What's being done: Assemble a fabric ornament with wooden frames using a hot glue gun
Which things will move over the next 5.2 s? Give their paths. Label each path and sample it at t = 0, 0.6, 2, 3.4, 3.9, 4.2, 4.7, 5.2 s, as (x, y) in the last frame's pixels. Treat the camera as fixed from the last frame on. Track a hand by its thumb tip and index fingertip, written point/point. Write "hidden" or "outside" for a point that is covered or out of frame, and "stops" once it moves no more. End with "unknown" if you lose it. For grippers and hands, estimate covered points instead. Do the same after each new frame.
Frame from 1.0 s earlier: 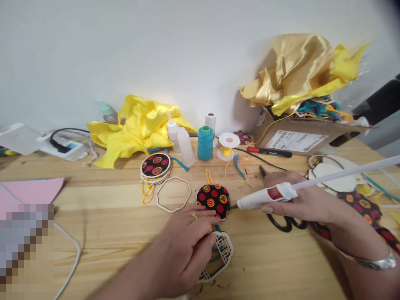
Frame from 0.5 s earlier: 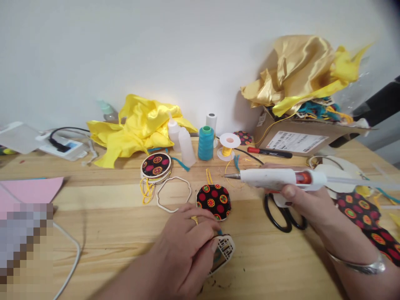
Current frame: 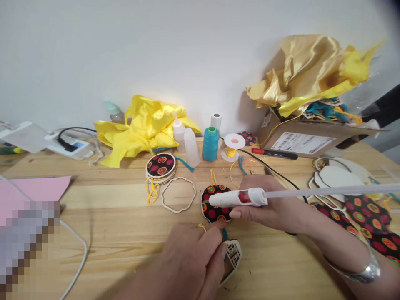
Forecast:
white hot glue gun: (242, 198) (237, 199) (247, 198) (263, 208) (266, 204) (289, 180) (302, 165) (295, 163)
wooden lattice frame: (229, 259) (229, 259) (229, 259) hidden (217, 279) (193, 199) (209, 189) (215, 196)
left hand: (220, 247)/(227, 240) (218, 242)/(221, 249) (216, 244)/(223, 245) unknown
right hand: (230, 212)/(248, 210) (226, 214)/(244, 212) (236, 210)/(256, 211) (252, 226)/(270, 219) (257, 219)/(273, 218) (275, 189)/(286, 193) (292, 160)/(296, 168) (288, 156)/(299, 170)

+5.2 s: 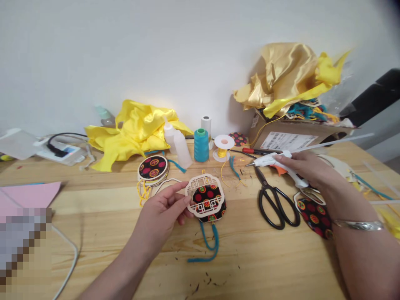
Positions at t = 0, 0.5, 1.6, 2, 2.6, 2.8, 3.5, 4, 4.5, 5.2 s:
wooden lattice frame: (205, 196) (205, 198) (210, 201) stops
left hand: (195, 196)/(191, 185) (196, 197)/(194, 185) (205, 216)/(202, 188) (203, 215)/(197, 189) (202, 215)/(197, 189) (202, 215)/(198, 190) (203, 215)/(200, 192) (203, 217)/(199, 192) (207, 217)/(198, 183) (205, 215)/(199, 183)
right hand: (274, 155)/(285, 169) (230, 203)/(225, 173) (219, 219)/(214, 185) (219, 219)/(213, 186) (219, 219)/(212, 188) (218, 219)/(212, 188) (218, 219)/(211, 188) (218, 220)/(212, 189) (220, 218)/(212, 183) (218, 217)/(209, 188)

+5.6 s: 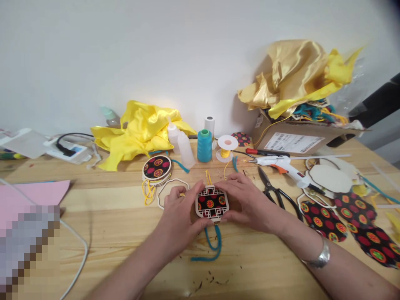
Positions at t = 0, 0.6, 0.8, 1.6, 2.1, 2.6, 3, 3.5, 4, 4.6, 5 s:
left hand: (208, 215)/(201, 183) (204, 216)/(202, 180) (204, 216)/(201, 178) (205, 216)/(203, 181) (204, 211)/(199, 180) (190, 205)/(191, 184) (169, 198)/(184, 187) (175, 199)/(192, 190) (207, 216)/(203, 180) (208, 218)/(204, 177) (210, 219)/(203, 178)
right hand: (221, 219)/(213, 188) (220, 216)/(212, 189) (219, 217)/(212, 188) (221, 217)/(211, 189) (227, 203)/(217, 179) (238, 192)/(227, 186) (236, 200)/(229, 184) (232, 199)/(227, 187) (224, 212)/(213, 190) stops

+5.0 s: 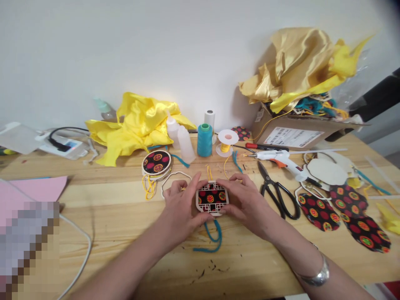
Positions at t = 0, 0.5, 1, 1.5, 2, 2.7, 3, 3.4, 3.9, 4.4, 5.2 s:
right hand: (224, 205)/(216, 182) (225, 205)/(214, 184) (232, 185)/(225, 163) (223, 208)/(215, 179) (222, 211)/(214, 182) (221, 211)/(212, 184) (219, 212)/(211, 184) (221, 211)/(213, 184) (220, 213)/(212, 184) (221, 212)/(211, 183) (224, 197)/(221, 171)

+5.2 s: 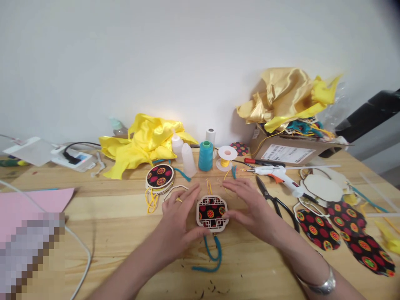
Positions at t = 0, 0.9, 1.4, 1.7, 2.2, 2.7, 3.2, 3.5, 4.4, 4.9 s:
wooden lattice frame: (212, 212) (212, 215) (212, 215) (212, 214) (213, 213) (214, 210) (218, 217) (226, 229) (221, 249) (223, 247)
patterned fabric ornament with yellow loop and teal cord: (212, 212) (212, 212) (213, 214) (213, 213) (214, 212) (214, 209) (217, 216) (225, 228) (220, 245) (222, 244)
left hand: (207, 224)/(202, 187) (172, 204)/(194, 207) (180, 202)/(198, 208) (180, 202)/(197, 208) (187, 206)/(198, 206) (208, 209)/(201, 196) (213, 212)/(214, 203) (217, 222)/(219, 207) (222, 237)/(231, 227) (221, 244)/(224, 220)
right hand: (225, 213)/(221, 186) (240, 208)/(236, 200) (236, 209)/(233, 201) (236, 209)/(233, 201) (237, 209)/(234, 201) (238, 208)/(234, 202) (238, 206)/(235, 196) (228, 210)/(225, 209) (224, 232)/(230, 245) (226, 229)/(228, 240)

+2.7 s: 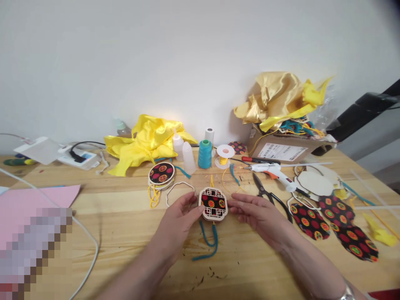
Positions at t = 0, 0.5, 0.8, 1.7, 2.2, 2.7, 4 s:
wooden lattice frame: (213, 203) (216, 210) (224, 219) (218, 235) (221, 234) (212, 226) (211, 221)
patterned fabric ornament with yellow loop and teal cord: (213, 203) (216, 210) (223, 220) (218, 234) (220, 233) (213, 226) (211, 221)
left hand: (208, 202)/(201, 191) (212, 204)/(213, 198) (215, 213)/(217, 201) (220, 224)/(228, 216) (219, 231)/(222, 211) (208, 219)/(212, 209) (203, 219)/(205, 204)
right hand: (234, 201)/(231, 196) (235, 200)/(232, 191) (226, 202)/(223, 202) (222, 220)/(227, 232) (224, 218)/(225, 229) (370, 173)/(326, 165) (228, 214)/(224, 216)

